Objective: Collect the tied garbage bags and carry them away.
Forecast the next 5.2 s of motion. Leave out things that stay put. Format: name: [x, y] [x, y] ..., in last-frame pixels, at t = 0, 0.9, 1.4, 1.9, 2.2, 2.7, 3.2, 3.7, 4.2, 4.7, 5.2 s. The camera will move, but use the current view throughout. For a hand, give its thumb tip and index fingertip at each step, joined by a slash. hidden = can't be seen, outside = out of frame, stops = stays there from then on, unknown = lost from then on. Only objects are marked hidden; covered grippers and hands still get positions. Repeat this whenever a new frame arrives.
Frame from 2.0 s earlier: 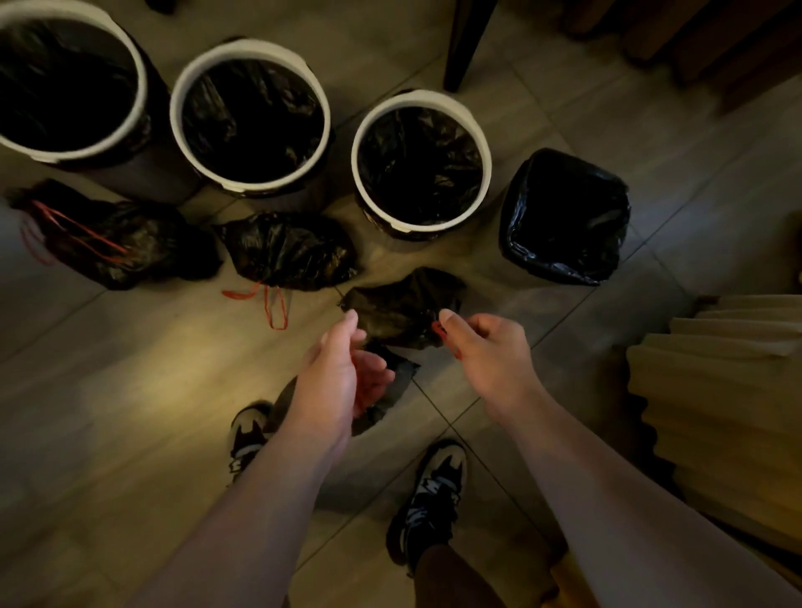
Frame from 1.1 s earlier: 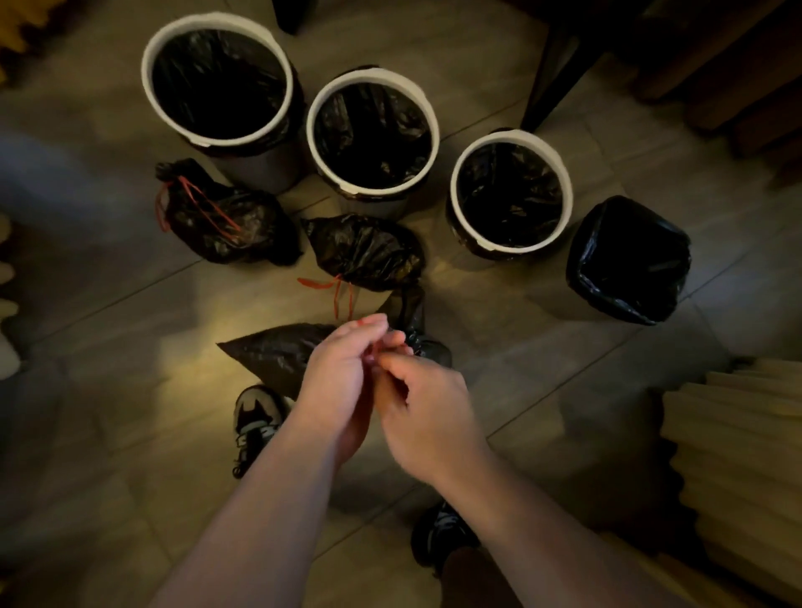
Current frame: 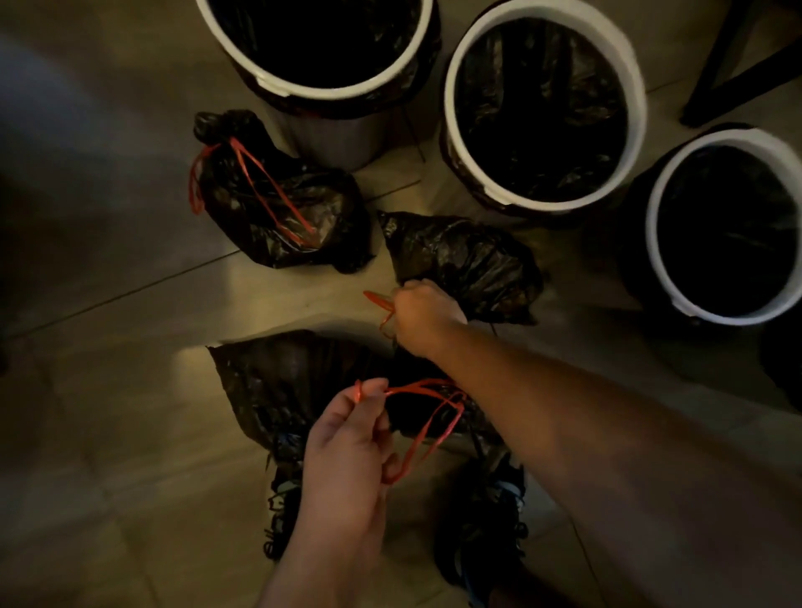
black garbage bag with pointed corner: [286, 382] [253, 369] [239, 351] [259, 361] [259, 373] [254, 428] [244, 475] outside outside outside outside
small black drawstring garbage bag: [441, 399] [426, 376] [384, 377] [418, 389] [453, 390] [525, 469] outside outside [176, 541] [97, 463] [59, 426]
crumpled black drawstring garbage bag: [466, 266] [466, 266] [466, 266] [466, 266] [455, 254] [462, 269] [593, 304] [413, 286] [205, 337] [258, 321] [259, 317]
black garbage bag with long red drawstrings: [282, 201] [282, 201] [282, 201] [282, 201] [282, 201] [282, 201] [282, 201] [282, 201] [282, 201] [282, 201] [223, 193]
left hand: [375, 386]/[394, 380] [355, 327]/[347, 298] [338, 302]/[329, 272] [352, 309]/[348, 283] [360, 336]/[363, 313] [413, 374]/[457, 385] unknown

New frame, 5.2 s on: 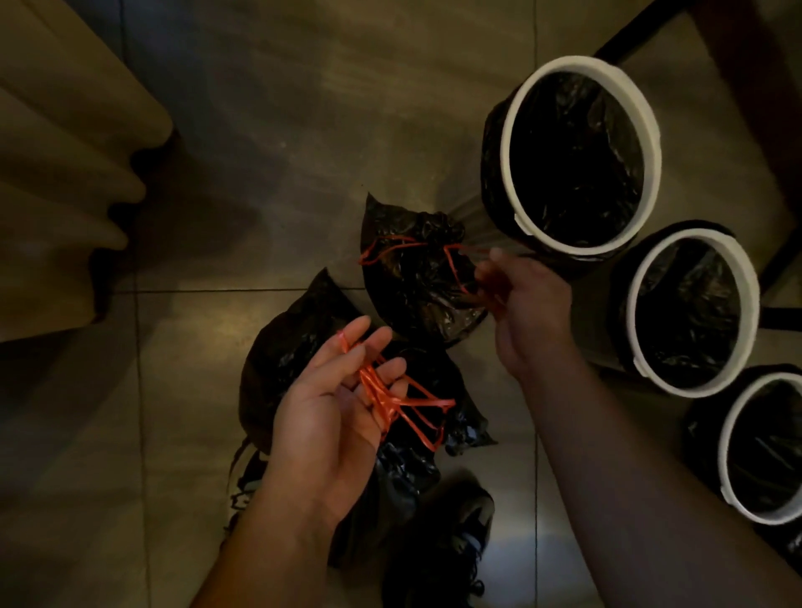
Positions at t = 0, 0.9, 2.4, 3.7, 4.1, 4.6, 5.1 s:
black garbage bag with pointed corner: [288, 357] [251, 340] hidden hidden hidden hidden hidden
small black drawstring garbage bag: [363, 501] [354, 488] hidden hidden hidden hidden hidden
crumpled black drawstring garbage bag: [436, 401] [410, 387] hidden hidden hidden hidden hidden
black garbage bag with long red drawstrings: [420, 270] [422, 250] outside hidden hidden hidden hidden
left hand: [364, 351]/[371, 320] [274, 325]/[341, 318] unknown
right hand: [486, 257]/[486, 268] [385, 257]/[393, 274] unknown

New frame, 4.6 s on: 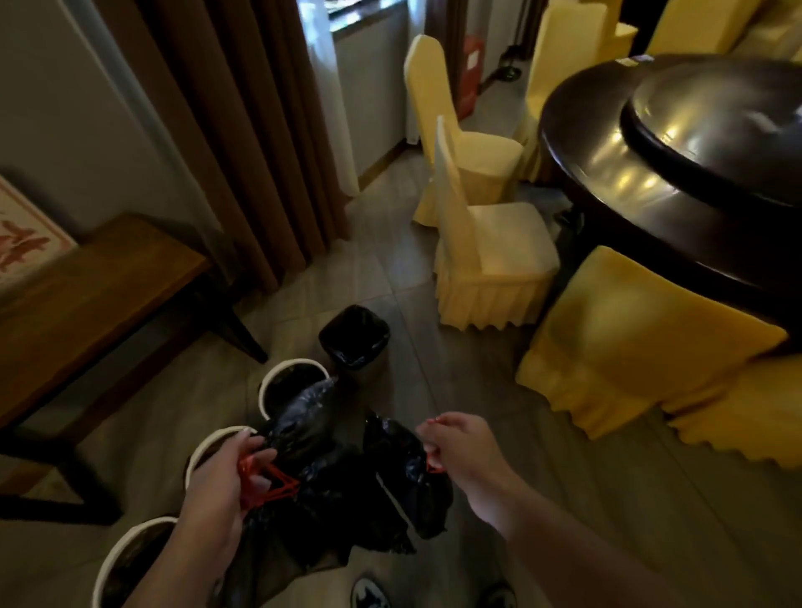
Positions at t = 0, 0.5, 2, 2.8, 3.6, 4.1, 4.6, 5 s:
black garbage bag with pointed corner: [303, 424] [518, 398] outside outside outside outside outside outside
small black drawstring garbage bag: hidden [482, 498] outside outside outside outside outside outside
crumpled black drawstring garbage bag: [341, 501] [535, 473] outside outside outside outside outside outside
black garbage bag with long red drawstrings: [407, 476] [645, 507] outside outside outside outside outside outside
left hand: [249, 429]/[268, 442] [478, 377]/[483, 395] outside outside outside outside outside outside
right hand: [422, 432]/[425, 443] [670, 468]/[662, 474] outside outside outside outside outside outside

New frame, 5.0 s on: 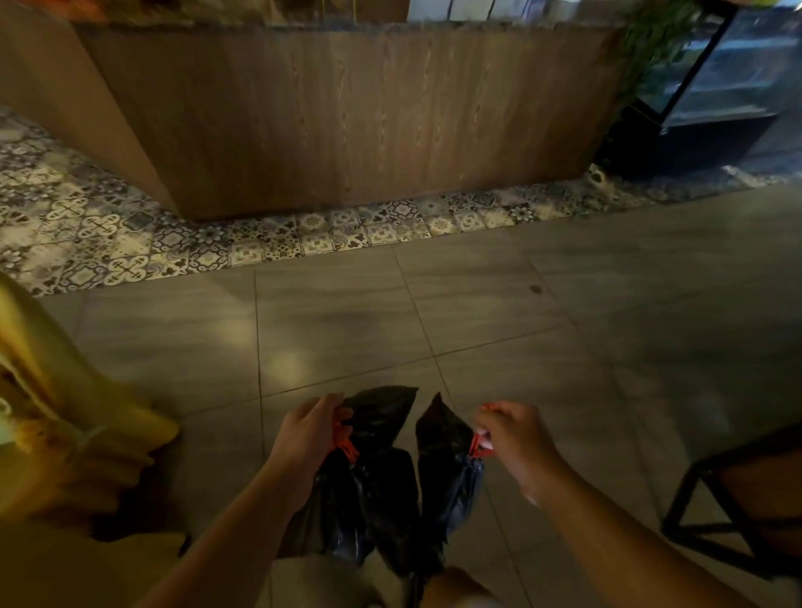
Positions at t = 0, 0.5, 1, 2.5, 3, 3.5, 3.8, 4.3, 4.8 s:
black garbage bag with pointed corner: [376, 417] [362, 267] [339, 187] [326, 110] [331, 123] [344, 141] [344, 152] [346, 151] [343, 139]
small black drawstring garbage bag: [326, 516] [332, 320] [314, 223] hidden hidden hidden hidden hidden hidden
crumpled black drawstring garbage bag: [391, 508] [376, 322] [350, 222] [335, 126] [339, 135] [351, 154] [356, 165] [358, 165] [357, 152]
black garbage bag with long red drawstrings: [447, 466] [407, 285] [375, 198] [358, 122] [358, 132] [362, 140] [364, 150] [366, 147] [362, 129]
left hand: [338, 396]/[347, 403] [328, 259]/[334, 269] [307, 180]/[317, 191] [315, 111]/[318, 119] [326, 127]/[328, 132] [338, 149]/[340, 145] [343, 155]/[343, 158] [343, 154]/[344, 157] [336, 145]/[334, 148]
right hand: [477, 411]/[474, 428] [417, 263]/[418, 267] [385, 181]/[384, 183] [366, 119]/[364, 120] [369, 127]/[368, 131] [371, 136]/[372, 139] [366, 150]/[368, 152] [369, 151]/[373, 148] [371, 129]/[372, 129]

